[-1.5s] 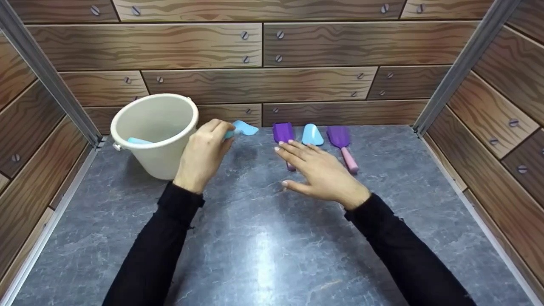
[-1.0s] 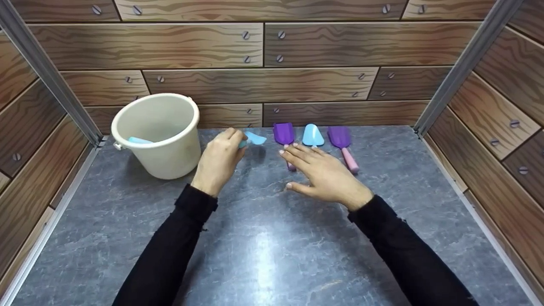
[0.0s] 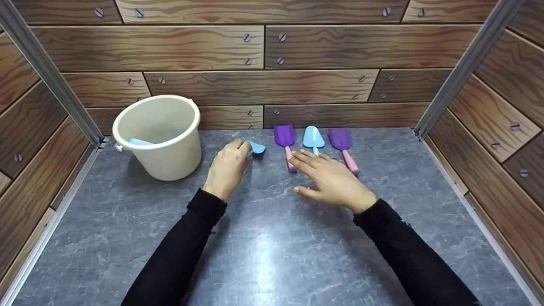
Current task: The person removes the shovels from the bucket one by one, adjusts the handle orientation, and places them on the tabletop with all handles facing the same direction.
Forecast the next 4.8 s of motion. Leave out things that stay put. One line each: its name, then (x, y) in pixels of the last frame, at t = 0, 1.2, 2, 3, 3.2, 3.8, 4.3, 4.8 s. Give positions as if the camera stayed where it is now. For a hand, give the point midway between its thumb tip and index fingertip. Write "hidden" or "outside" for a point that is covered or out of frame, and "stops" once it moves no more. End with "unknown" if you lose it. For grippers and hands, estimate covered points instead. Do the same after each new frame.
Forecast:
left hand: (258, 159) (258, 162) (260, 165) (257, 146) (252, 142) (230, 126) (204, 118) (188, 122)
right hand: (299, 178) (301, 178) (302, 178) (298, 176) (297, 176) (290, 179) (288, 179) (284, 180)

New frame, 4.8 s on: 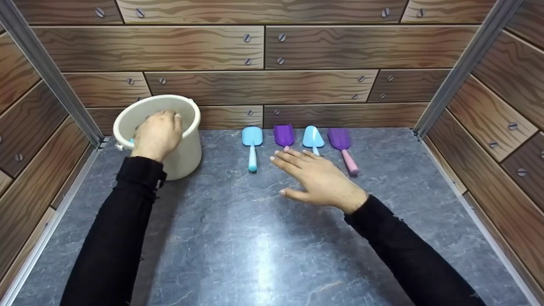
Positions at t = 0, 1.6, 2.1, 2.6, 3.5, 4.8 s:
light blue toy shovel: (133, 140) hidden hidden hidden (173, 130) (170, 115)
left hand: (189, 122) (171, 144) unknown

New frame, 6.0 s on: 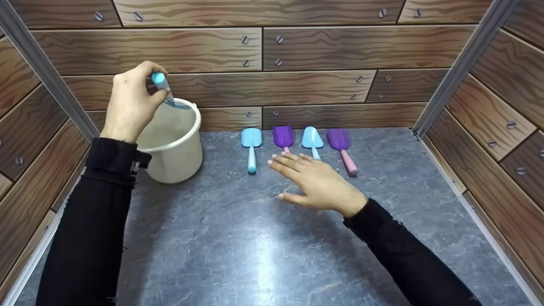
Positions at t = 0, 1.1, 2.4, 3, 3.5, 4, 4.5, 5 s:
light blue toy shovel: (168, 96) (190, 100) (229, 126) (245, 143) (255, 155) (262, 166) (267, 174) (270, 176)
left hand: (179, 90) (198, 98) (233, 133) (246, 150) (256, 163) (263, 174) (269, 182) (274, 183)

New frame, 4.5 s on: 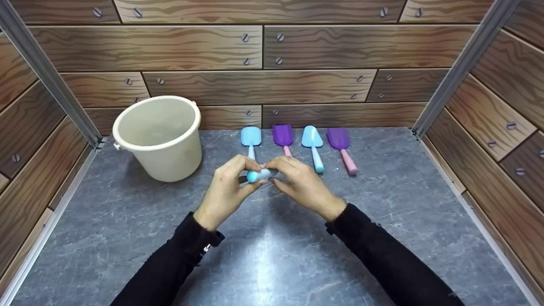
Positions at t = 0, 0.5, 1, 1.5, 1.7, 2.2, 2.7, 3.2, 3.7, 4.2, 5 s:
light blue toy shovel: (267, 173) (271, 173) (288, 174) (305, 180) (309, 183) (315, 190) (320, 194) (320, 199) (321, 203) (323, 203) (325, 210)
left hand: (269, 181) (274, 182) (277, 182) (280, 190) (280, 192) (280, 195) (281, 198) (281, 198) (280, 199) (279, 198) (272, 189)
right hand: (276, 178) (280, 179) (293, 179) (311, 190) (316, 195) (324, 200) (328, 206) (328, 213) (328, 218) (332, 218) (314, 191)

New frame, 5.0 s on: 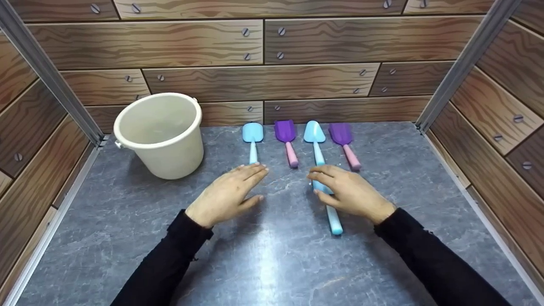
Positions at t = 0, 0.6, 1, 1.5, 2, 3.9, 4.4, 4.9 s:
left hand: (274, 186) (257, 170) (242, 159) (226, 149) (210, 142) unknown
right hand: (317, 187) (303, 177) (294, 176) (284, 179) (275, 185) (265, 192) stops

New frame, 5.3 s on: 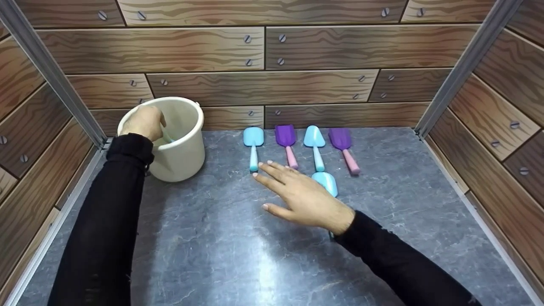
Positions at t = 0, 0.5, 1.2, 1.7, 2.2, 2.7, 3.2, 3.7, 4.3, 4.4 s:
light blue toy shovel: (167, 136) (168, 130) (166, 117) (163, 107) (161, 98) (177, 96) (195, 104) (216, 116) (238, 128) (242, 130)
left hand: (172, 135) (175, 125) (174, 112) (172, 105) (168, 96) (183, 98) (203, 109) (223, 122) (244, 135) (247, 137)

